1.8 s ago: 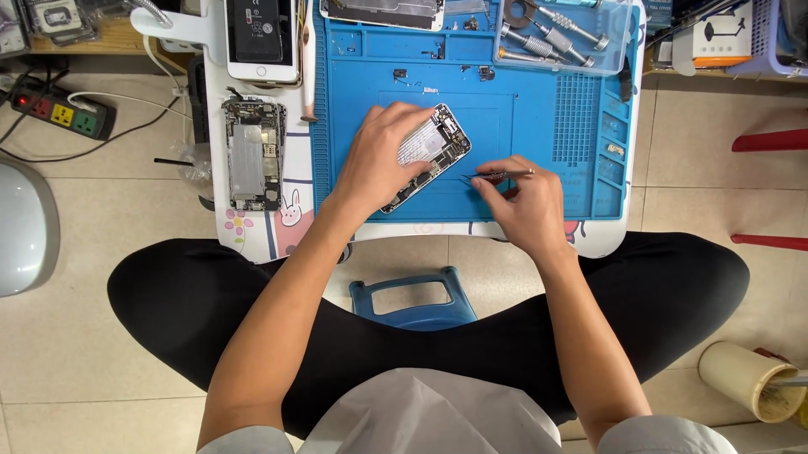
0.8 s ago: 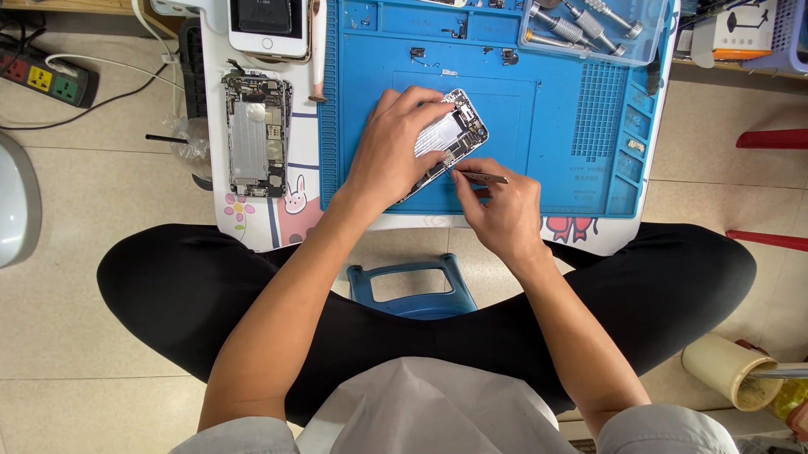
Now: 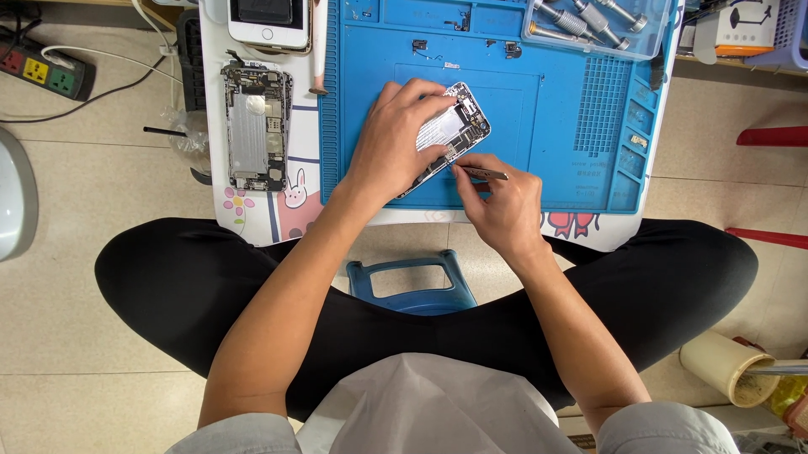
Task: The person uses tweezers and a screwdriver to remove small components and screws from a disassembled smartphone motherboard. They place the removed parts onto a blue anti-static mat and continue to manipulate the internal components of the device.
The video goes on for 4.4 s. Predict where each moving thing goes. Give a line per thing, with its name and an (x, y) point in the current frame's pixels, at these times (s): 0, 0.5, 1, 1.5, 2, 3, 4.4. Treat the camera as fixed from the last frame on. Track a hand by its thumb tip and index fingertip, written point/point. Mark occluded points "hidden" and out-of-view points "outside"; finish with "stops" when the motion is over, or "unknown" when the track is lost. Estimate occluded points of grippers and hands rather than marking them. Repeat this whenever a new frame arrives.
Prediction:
metal tweezers: (480, 172) (485, 178) (480, 173) (484, 171) (487, 170) (483, 168) (561, 144)
left hand: (447, 153)/(454, 99) (446, 152)/(453, 99) (446, 154)/(453, 100) (447, 154)/(453, 100) (446, 153)/(452, 100) (444, 156)/(451, 102) (431, 179)/(417, 153)
right hand: (458, 168)/(459, 163) (460, 171)/(460, 164) (458, 168)/(459, 164) (460, 167)/(461, 162) (461, 167)/(460, 164) (460, 167)/(457, 162) (615, 62)/(607, 53)

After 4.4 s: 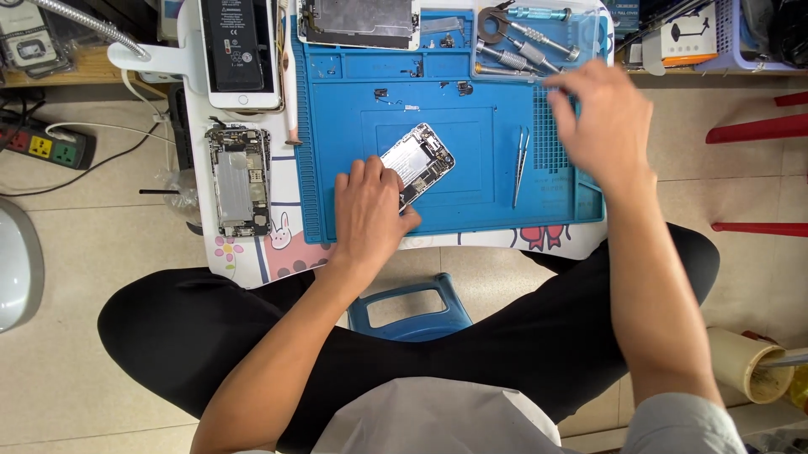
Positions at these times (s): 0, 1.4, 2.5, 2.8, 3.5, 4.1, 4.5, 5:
silver precision screwdriver: (532, 55) (504, 135) (434, 177) (433, 178) (421, 179) (417, 184) (418, 183) (417, 175)
left hand: (407, 209)/(392, 187) (406, 182)/(405, 176) (410, 180)/(407, 178) (410, 180)/(407, 178) (412, 182)/(408, 180) (411, 180)/(407, 181) (412, 180)/(408, 181) (414, 186)/(409, 183)
right hand: (553, 91)/(546, 84) (492, 149)/(503, 107) (428, 189)/(435, 152) (428, 190)/(431, 154) (426, 181)/(419, 163) (408, 183)/(408, 168) (412, 179)/(412, 164) (423, 179)/(415, 160)

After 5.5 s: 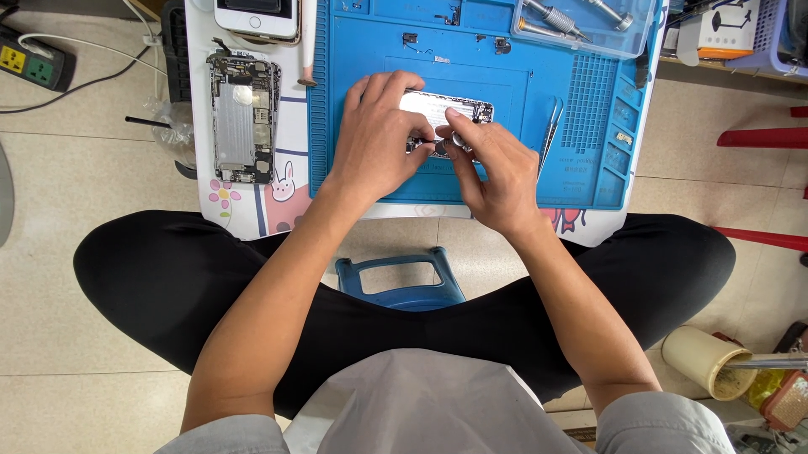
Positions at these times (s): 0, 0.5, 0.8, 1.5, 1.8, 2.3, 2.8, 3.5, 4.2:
metal tweezers: (549, 140) (549, 140) (549, 140) (549, 140) (549, 140) (549, 140) (548, 158) (587, 124) (509, 152)
silver precision screwdriver: (448, 132) (467, 131) (517, 99) outside (591, 10) (585, 12) stops
right hand: (451, 140)/(450, 114) (475, 130)/(481, 97) (532, 92)/(545, 72) (630, 9)/outside (607, 28)/(600, 16) (556, 110)/(569, 91) (543, 158)/(549, 151) (540, 118)/(522, 113) (465, 146)/(474, 139)

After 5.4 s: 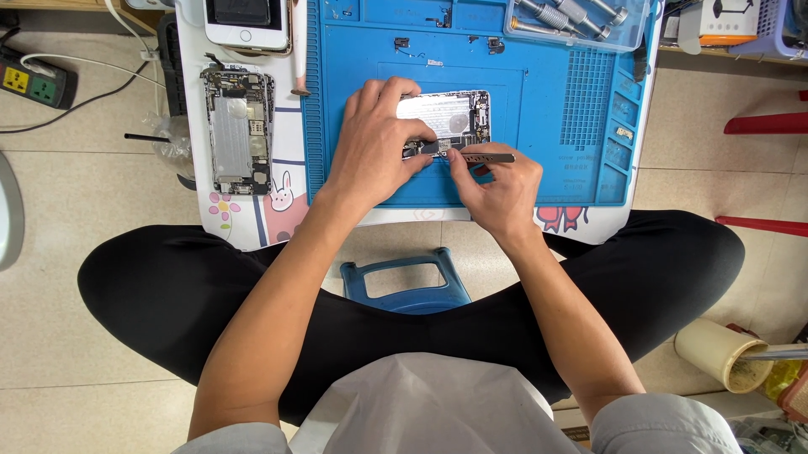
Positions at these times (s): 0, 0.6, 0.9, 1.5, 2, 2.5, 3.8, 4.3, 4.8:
metal tweezers: (480, 158) (505, 147) (512, 142) (528, 169) (521, 170) (524, 165) (524, 161) (531, 167) (590, 130)
tiny metal phone part: hidden hidden hidden hidden hidden hidden (482, 140) (489, 148) (561, 115)
left hand: (433, 161)/(430, 136) (447, 154)/(446, 150) (449, 148)/(444, 149) (454, 138)/(457, 134) (456, 140)/(459, 134) (460, 142)/(462, 136) (466, 145)/(465, 134) (467, 160)/(467, 131) (423, 163)/(435, 131)
right hand: (452, 152)/(458, 155) (466, 142)/(466, 163) (474, 138)/(468, 150) (489, 149)/(491, 142) (481, 149)/(478, 146) (481, 147)/(481, 140) (479, 145)/(478, 142) (484, 150)/(484, 147) (557, 115)/(558, 110)

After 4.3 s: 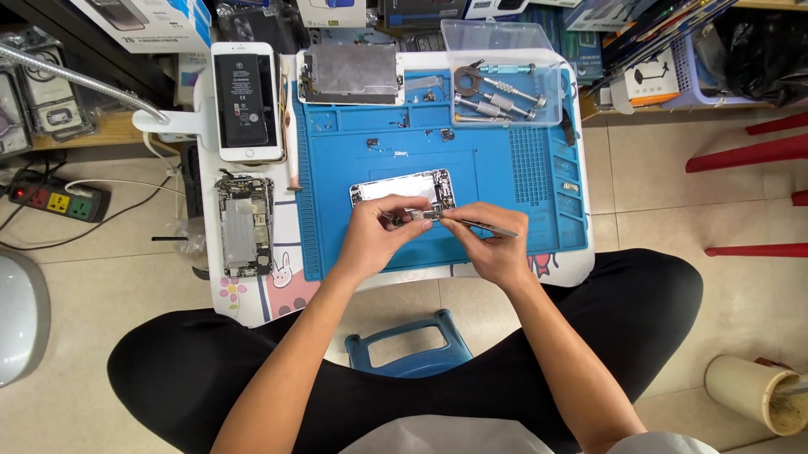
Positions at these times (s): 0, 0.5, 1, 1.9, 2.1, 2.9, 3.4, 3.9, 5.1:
opened white phone chassis: (403, 199) (406, 201) (408, 202) (406, 203) (405, 202) (432, 216) (417, 220) stops
metal tweezers: (480, 226) (530, 190) (523, 189) (523, 196) (492, 214) (478, 209) (447, 211) (437, 191) (432, 197)
tiny metal phone part: (433, 216) (493, 184) (489, 181) (477, 166) stops
left hand: (432, 226)/(429, 203) (400, 233)/(406, 206) (400, 232)/(401, 215) (408, 239)/(397, 218) (407, 237)/(399, 214) (406, 199)/(399, 167) (396, 193)/(396, 177) (390, 193)/(396, 189) (402, 212)/(393, 190)
right hand: (443, 217)/(441, 215) (504, 181)/(504, 177) (500, 180)/(498, 175) (495, 182)/(493, 180) (477, 193)/(462, 191) (450, 198)/(457, 198) (418, 209)/(432, 203) (429, 214)/(430, 218) (430, 227)/(427, 219)

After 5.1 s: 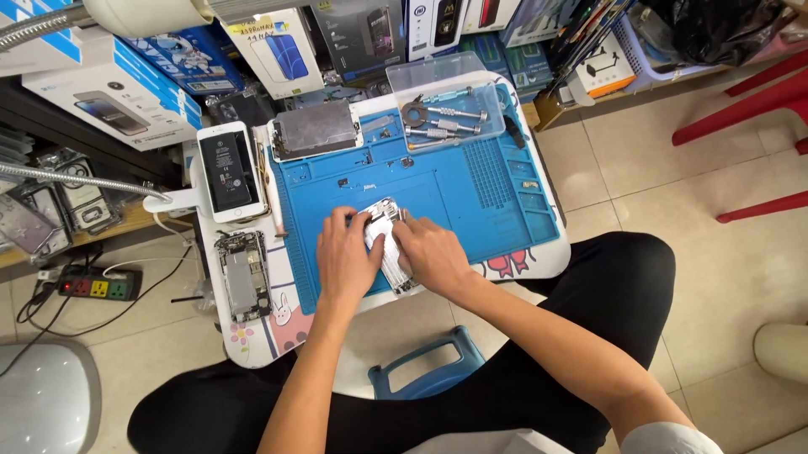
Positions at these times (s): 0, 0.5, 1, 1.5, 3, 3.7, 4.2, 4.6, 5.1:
metal tweezers: (403, 219) (416, 226) (431, 232) (445, 206) (413, 226) (407, 226) (396, 221) (403, 224) (398, 220)
left hand: (380, 237)/(368, 220) (367, 260)/(354, 239) (392, 240)/(399, 219) (377, 232)/(367, 220) (372, 235)/(373, 233) (372, 235)/(370, 234) (372, 232)/(374, 226) stops
right hand: (406, 246)/(401, 240) (388, 231)/(381, 226) (414, 231)/(421, 226) (413, 231)/(426, 180) (421, 219)/(417, 232) (397, 231)/(392, 229) (401, 224)/(394, 219) (400, 231)/(394, 221) (400, 224)/(396, 218)

